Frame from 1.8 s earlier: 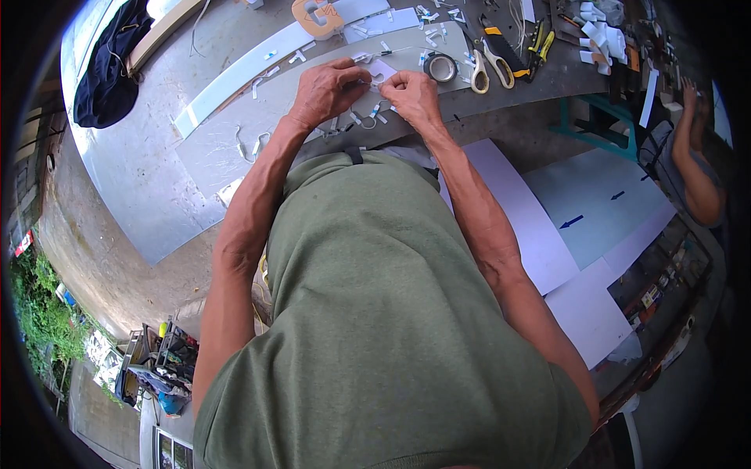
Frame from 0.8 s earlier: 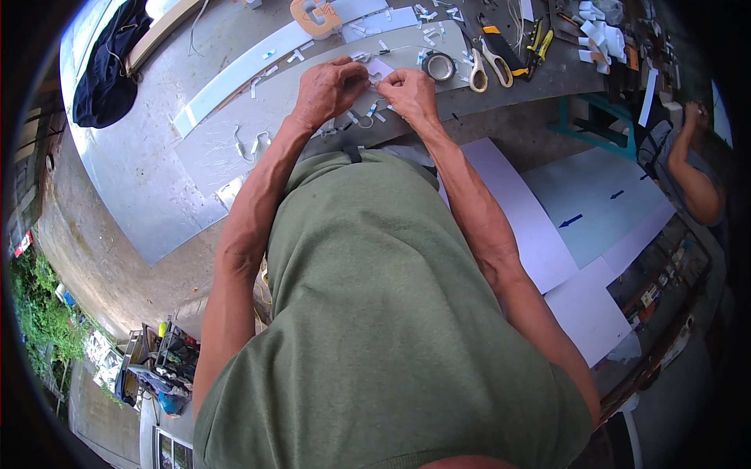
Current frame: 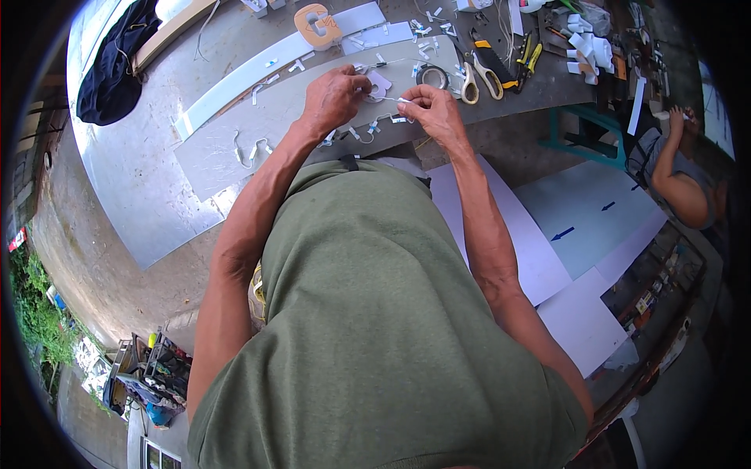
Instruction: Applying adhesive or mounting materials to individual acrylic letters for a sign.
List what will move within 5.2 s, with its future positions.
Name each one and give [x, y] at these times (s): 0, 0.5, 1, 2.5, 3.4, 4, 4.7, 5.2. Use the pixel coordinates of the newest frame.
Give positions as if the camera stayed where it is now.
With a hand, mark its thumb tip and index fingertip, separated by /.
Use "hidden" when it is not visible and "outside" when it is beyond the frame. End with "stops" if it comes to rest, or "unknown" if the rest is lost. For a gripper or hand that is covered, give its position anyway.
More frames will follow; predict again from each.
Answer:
left hand: [361, 94]/[366, 89] [357, 98]/[363, 96] [359, 102]/[367, 92] [357, 110]/[371, 105] [365, 113]/[373, 104] [366, 114]/[370, 108] [365, 115]/[372, 107] [360, 111]/[367, 97]
right hand: [400, 107]/[402, 99] [394, 91]/[391, 89] [384, 84]/[383, 80] [385, 83]/[387, 79] [388, 81]/[393, 79] [380, 80]/[385, 80] stops

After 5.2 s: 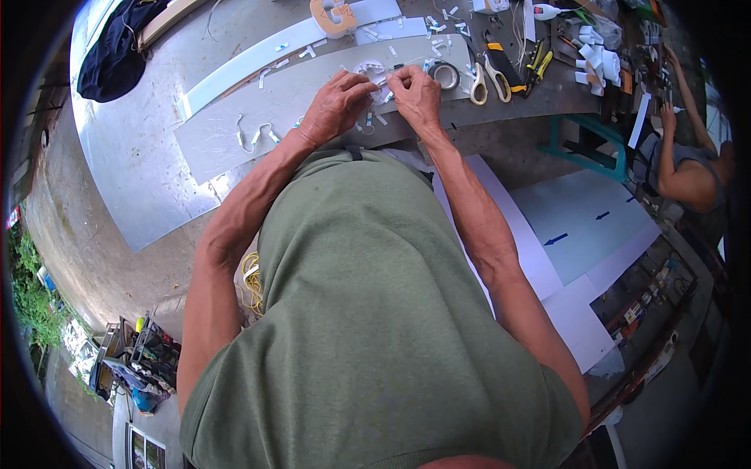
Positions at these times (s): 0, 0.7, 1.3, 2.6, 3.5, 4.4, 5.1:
string of white LED modules: [370, 118] [369, 117] [374, 114] [353, 126] [348, 121] stops
left hand: [367, 103]/[376, 89] [365, 105]/[380, 96] [369, 103]/[377, 93] [350, 86]/[363, 79] [355, 96]/[365, 79] [353, 91]/[363, 82] [356, 89]/[361, 83]
right hand: [388, 76]/[394, 79] [388, 76]/[394, 79] [401, 79]/[405, 81] [382, 96]/[383, 91] [375, 89]/[382, 89] [372, 93]/[379, 94] [376, 89]/[379, 96]

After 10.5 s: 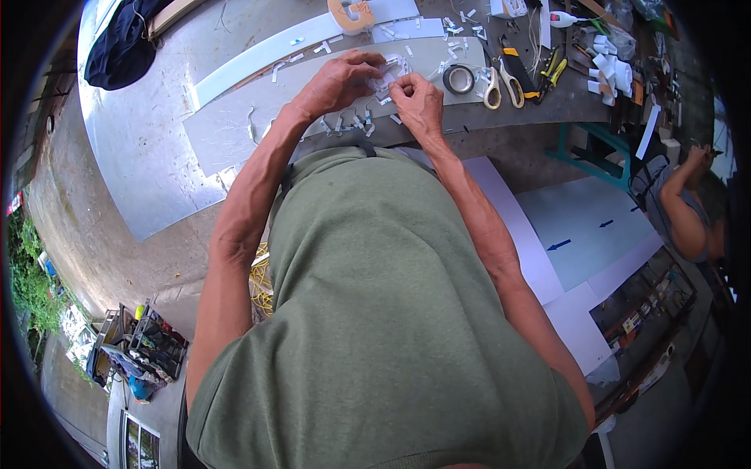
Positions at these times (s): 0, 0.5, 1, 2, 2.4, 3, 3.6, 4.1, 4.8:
left hand: [367, 89]/[382, 75] [369, 96]/[380, 85] [381, 92]/[381, 86] [372, 78]/[379, 73] [359, 86]/[371, 70] [358, 87]/[366, 78] [358, 90]/[364, 78] [360, 90]/[366, 79] [363, 95]/[368, 83]

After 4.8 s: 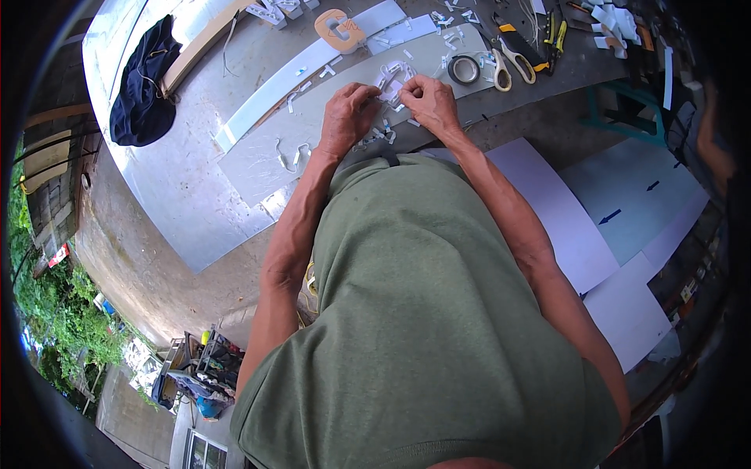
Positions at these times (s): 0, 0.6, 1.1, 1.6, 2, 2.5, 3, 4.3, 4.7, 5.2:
left hand: [377, 106]/[379, 94] [390, 106]/[384, 88] [384, 101]/[381, 85] [384, 100]/[387, 93] [384, 99]/[386, 90] [383, 99]/[385, 91] [381, 99]/[381, 89] [388, 108]/[389, 97] [397, 104]/[394, 97] [386, 100]/[385, 95]

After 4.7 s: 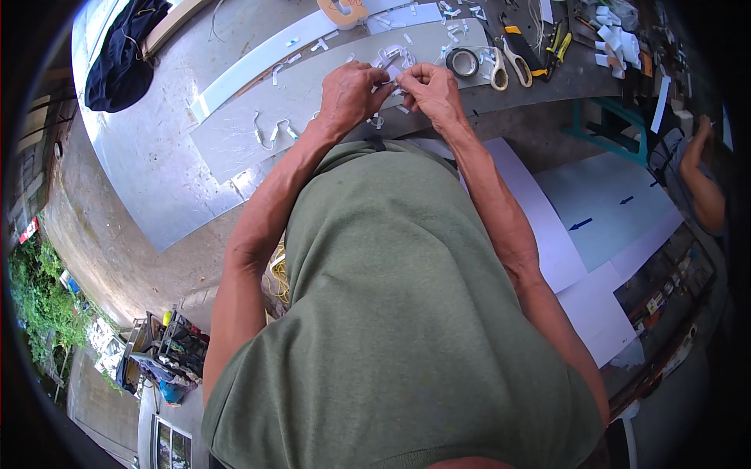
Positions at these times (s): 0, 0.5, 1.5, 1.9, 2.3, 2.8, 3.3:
string of white LED modules: [377, 115] [370, 103] [369, 106] [368, 105] [364, 104] [378, 104] [379, 105]
left hand: [388, 88]/[386, 81] [378, 83]/[377, 78] [377, 87]/[377, 83] [375, 85]/[374, 79] [370, 78]/[366, 70] [375, 84]/[373, 78] [378, 90]/[372, 65]
right hand: [398, 78]/[399, 82] [389, 75]/[387, 77] [384, 77]/[379, 78] [385, 75]/[381, 77] [450, 48]/[457, 44] [377, 81]/[393, 73] [398, 77]/[399, 78]

